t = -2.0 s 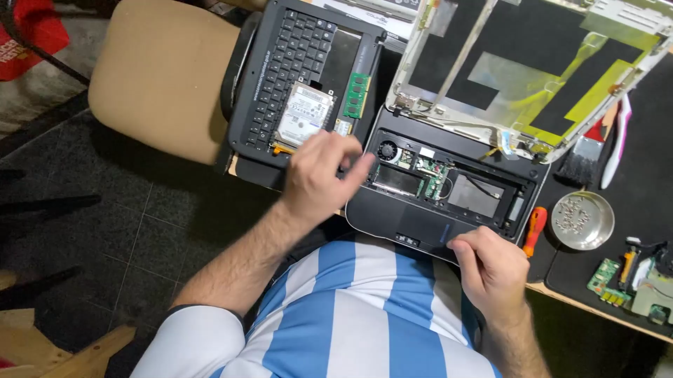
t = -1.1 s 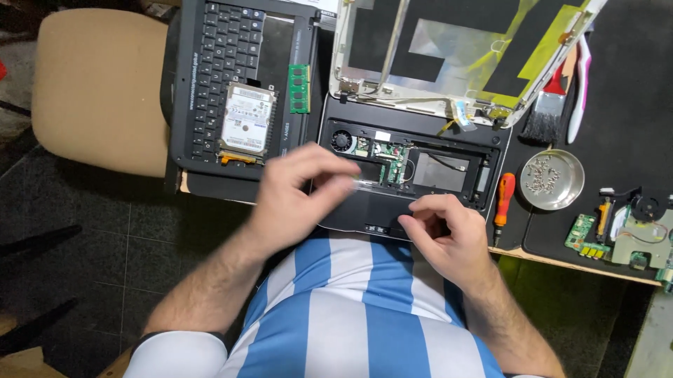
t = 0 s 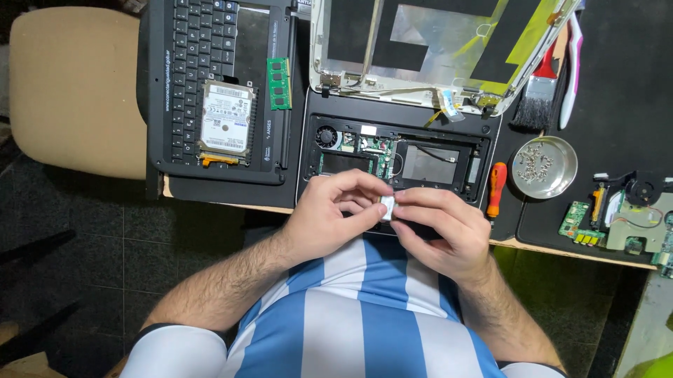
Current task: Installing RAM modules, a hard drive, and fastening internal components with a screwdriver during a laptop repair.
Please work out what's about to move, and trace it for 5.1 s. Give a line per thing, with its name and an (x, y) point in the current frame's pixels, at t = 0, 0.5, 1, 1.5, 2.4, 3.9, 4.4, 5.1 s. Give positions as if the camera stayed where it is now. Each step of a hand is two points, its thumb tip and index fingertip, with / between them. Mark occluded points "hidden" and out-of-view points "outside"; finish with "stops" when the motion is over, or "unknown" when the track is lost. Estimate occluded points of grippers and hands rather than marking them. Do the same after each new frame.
small wireless card with white label: (387, 207) (389, 169) (385, 167) (384, 166) (387, 166) (405, 166) (400, 163) (395, 163)
orange-red screwdriver: (495, 195) (495, 195) (495, 195) (495, 195) (495, 195) (602, 238) (610, 219) (628, 215)
left hand: (384, 209)/(390, 191) (363, 173)/(362, 173) (369, 177)/(370, 160) (370, 176)/(371, 159) (383, 189)/(389, 174) (393, 182)/(395, 176) (390, 180)/(393, 175) (385, 182)/(389, 173)
right hand: (394, 216)/(394, 211) (401, 178)/(414, 179) (398, 178)/(410, 175) (396, 180)/(407, 173) (435, 187)/(440, 195) (563, 224)/(570, 225) (579, 202)/(587, 208) (592, 205)/(613, 212)

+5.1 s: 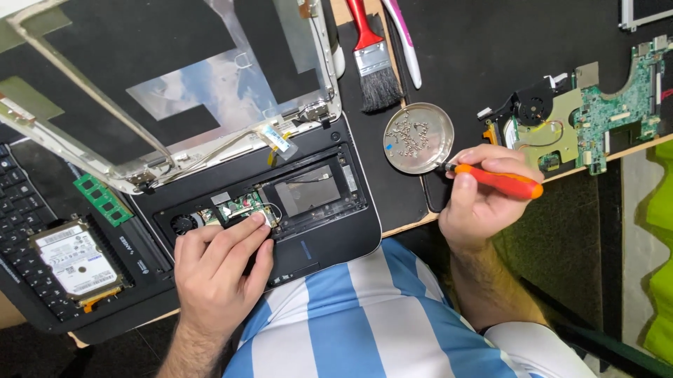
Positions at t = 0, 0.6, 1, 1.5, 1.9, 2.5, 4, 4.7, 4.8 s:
small wireless card with white label: (263, 217) (263, 217) (263, 216) (263, 217) (263, 215) (264, 217) (260, 217) (254, 225) (252, 226)
orange-red screwdriver: (494, 181) (465, 169) (458, 171) (494, 180) (513, 190) (442, 173) (473, 185) (407, 204) (348, 228)
left hand: (268, 235)/(265, 227) (270, 234)/(267, 227) (270, 234)/(267, 228) (269, 233)/(267, 229) (270, 233)/(267, 228) (269, 234)/(267, 228) (270, 236)/(263, 233) (261, 240)/(255, 236) (261, 242)/(254, 234)
right hand: (468, 170)/(492, 167) (437, 159)/(465, 160) (433, 159)/(460, 162) (469, 171)/(488, 166) (492, 182)/(506, 174) (417, 157)/(445, 165) (450, 153)/(490, 166) (401, 182)/(442, 172) (350, 202)/(386, 186)

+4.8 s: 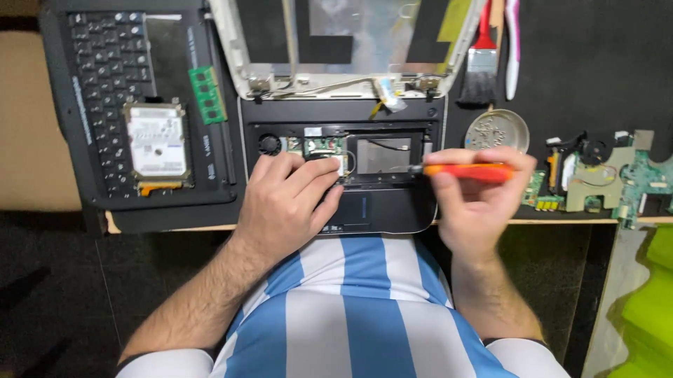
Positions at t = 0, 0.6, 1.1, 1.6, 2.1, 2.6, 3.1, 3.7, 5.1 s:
orange-red screwdriver: (465, 171) (393, 180) (389, 180) (393, 180) (389, 181) (354, 182) (354, 180) (357, 181) (359, 182)
left hand: (340, 182)/(337, 173) (342, 188)/(338, 179) (348, 194)/(342, 179) (349, 191)/(344, 177) (345, 189)/(338, 182) (345, 189)/(336, 182) (334, 189)/(333, 183) stops
right hand: (438, 169)/(484, 160) (367, 180)/(396, 162) (365, 181)/(387, 162) (369, 181)/(394, 162) (366, 183)/(386, 165) (351, 183)/(355, 180) (352, 180)/(358, 171) (357, 182)/(366, 183) (353, 183)/(361, 184)

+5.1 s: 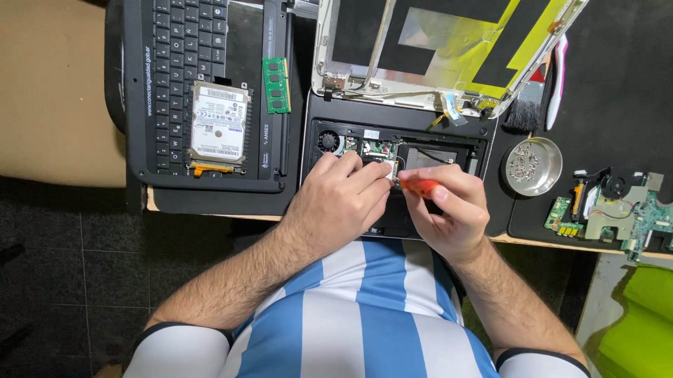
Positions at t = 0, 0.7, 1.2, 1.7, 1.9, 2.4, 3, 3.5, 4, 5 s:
orange-red screwdriver: (420, 186) (426, 186) (428, 194) (415, 195) (417, 193) (413, 193) (415, 196) stops
right hand: (406, 187)/(430, 186) (409, 187)/(447, 191) (417, 181)/(419, 178) (409, 181)/(408, 176) stops

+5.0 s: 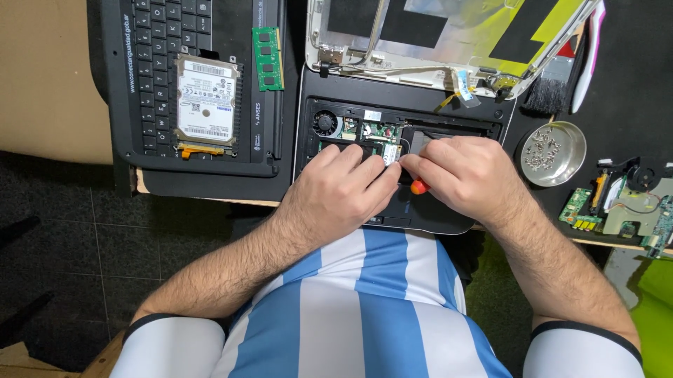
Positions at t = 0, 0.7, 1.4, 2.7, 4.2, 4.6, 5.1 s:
orange-red screwdriver: (419, 186) (434, 182) (466, 210) (500, 189) stops
green RAM module: (268, 59) (268, 59) (268, 59) (268, 59) (365, 188) (371, 191) (380, 197)
left hand: (394, 183)/(393, 170) (396, 182)/(390, 170) (394, 183)/(387, 177) (360, 195)/(333, 207) (363, 189)/(360, 149) (382, 192)/(402, 175) (396, 204)/(407, 181)
right hand: (405, 176)/(411, 163) (410, 174)/(416, 161) (442, 221)/(448, 188) (487, 213)/(505, 203) (404, 194)/(408, 198) stops

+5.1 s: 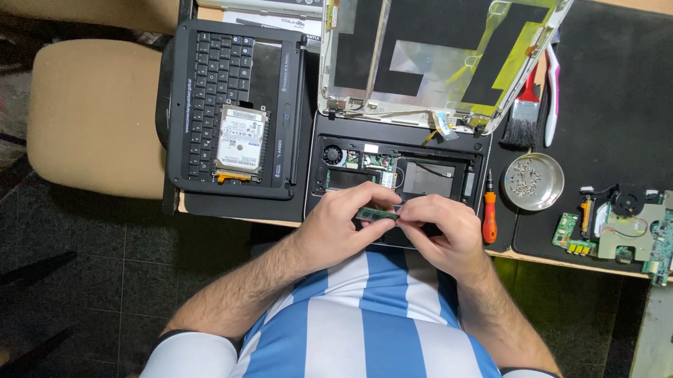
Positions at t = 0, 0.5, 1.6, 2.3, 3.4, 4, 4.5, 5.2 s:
green RAM module: (379, 214) (379, 202) (354, 184) stops
left hand: (391, 219)/(399, 198) (364, 196)/(372, 185) (345, 226)/(346, 176) (346, 226)/(346, 177) (343, 222)/(339, 186) (347, 216)/(345, 203) (282, 154)/(260, 165) (263, 159)/(217, 118)
right hand: (399, 216)/(398, 214) (403, 201)/(397, 199) (370, 181)/(359, 175) (361, 202)/(357, 178) (360, 204)/(361, 180) (366, 206)/(368, 186) (404, 226)/(413, 233) (410, 225)/(417, 231)

